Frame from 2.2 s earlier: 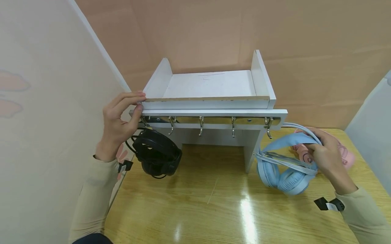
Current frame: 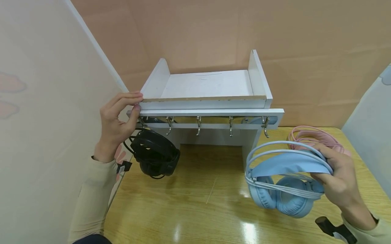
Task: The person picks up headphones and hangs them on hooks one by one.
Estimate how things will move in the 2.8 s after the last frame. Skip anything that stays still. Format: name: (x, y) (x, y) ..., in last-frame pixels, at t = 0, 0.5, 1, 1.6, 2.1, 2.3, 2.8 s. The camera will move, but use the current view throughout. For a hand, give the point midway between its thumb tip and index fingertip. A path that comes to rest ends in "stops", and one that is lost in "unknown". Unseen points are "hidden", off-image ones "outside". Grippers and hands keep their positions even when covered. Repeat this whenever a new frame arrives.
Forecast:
light blue headphones: (286, 180) (280, 180) (271, 177) (259, 174) (254, 172) (252, 172) hidden
right hand: (313, 163) (304, 161) (298, 164) (286, 161) (279, 159) (276, 159) unknown

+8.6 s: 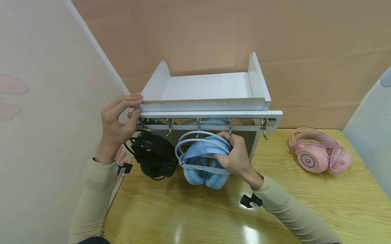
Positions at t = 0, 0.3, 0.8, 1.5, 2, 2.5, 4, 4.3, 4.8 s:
right hand: (216, 147) (213, 146) (212, 146) (213, 146) (216, 147) (224, 149) (276, 144) (282, 142) (298, 135)

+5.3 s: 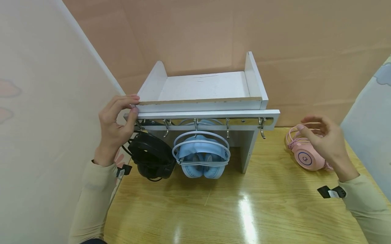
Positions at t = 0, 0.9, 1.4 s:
right hand: (307, 124) (326, 117) (332, 121)

